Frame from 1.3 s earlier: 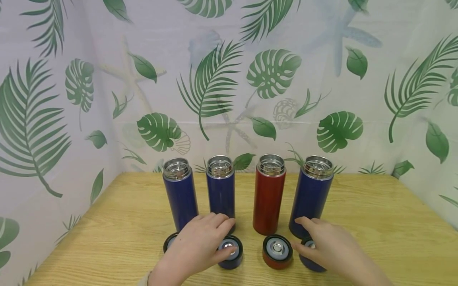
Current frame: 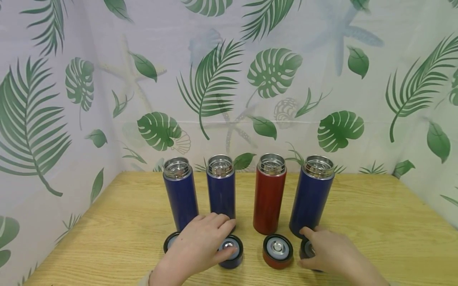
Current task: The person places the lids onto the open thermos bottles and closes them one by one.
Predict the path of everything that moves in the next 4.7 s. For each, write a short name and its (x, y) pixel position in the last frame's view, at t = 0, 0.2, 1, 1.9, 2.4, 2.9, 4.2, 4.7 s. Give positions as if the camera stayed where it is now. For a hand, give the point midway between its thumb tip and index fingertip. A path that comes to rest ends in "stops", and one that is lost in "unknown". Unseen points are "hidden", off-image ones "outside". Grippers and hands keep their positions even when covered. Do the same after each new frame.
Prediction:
blue thermos lid: (311, 253) (311, 253) (310, 252) (310, 252) (310, 252) (311, 254) (312, 244) (306, 239)

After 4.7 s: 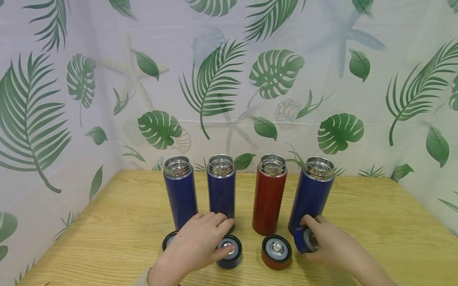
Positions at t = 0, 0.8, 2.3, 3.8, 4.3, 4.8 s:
blue thermos lid: (306, 240) (296, 233) (297, 232) (294, 229) stops
right hand: (301, 234) (291, 226) (291, 223) (292, 222) stops

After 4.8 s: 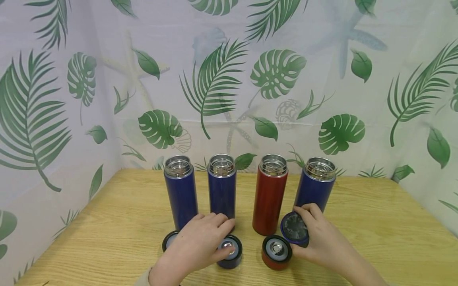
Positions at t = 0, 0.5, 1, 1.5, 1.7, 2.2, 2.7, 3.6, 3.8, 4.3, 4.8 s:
blue thermos lid: (295, 229) (293, 231) (293, 229) (294, 224) (294, 222) (299, 216) (299, 210) (287, 197) (286, 195) (294, 192) (310, 186)
right hand: (293, 219) (291, 223) (291, 222) (292, 217) (292, 215) (296, 208) (296, 203) (285, 192) (284, 190) (291, 187) (305, 183)

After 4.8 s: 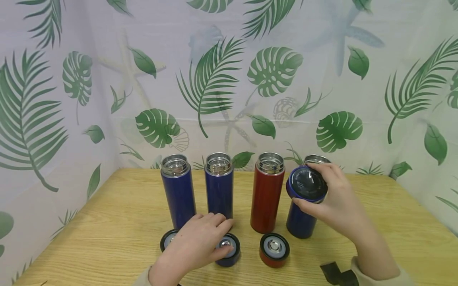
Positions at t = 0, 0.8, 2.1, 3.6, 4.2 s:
blue thermos lid: (307, 184) (333, 179) (343, 170) (349, 168) (349, 168)
left hand: (241, 228) (241, 228) (241, 227) (278, 197) (291, 192)
right hand: (302, 181) (325, 175) (343, 166) (349, 163) (350, 163)

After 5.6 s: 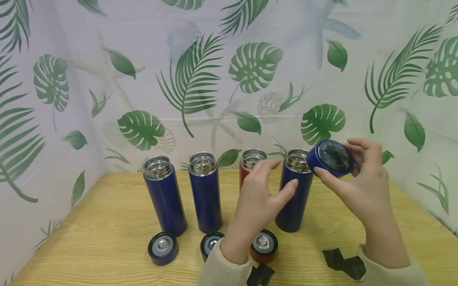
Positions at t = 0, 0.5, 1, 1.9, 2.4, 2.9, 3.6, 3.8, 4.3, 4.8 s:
blue thermos lid: (331, 159) (331, 159) (332, 158) (330, 147) (322, 148) (308, 151) (304, 151) (304, 151) (301, 155) (302, 155)
left hand: (292, 168) (293, 160) (291, 157) (297, 164) (295, 170) (297, 174) stops
right hand: (331, 155) (334, 155) (334, 155) (333, 144) (324, 145) (311, 147) (306, 145) (305, 144) (301, 147) (301, 148)

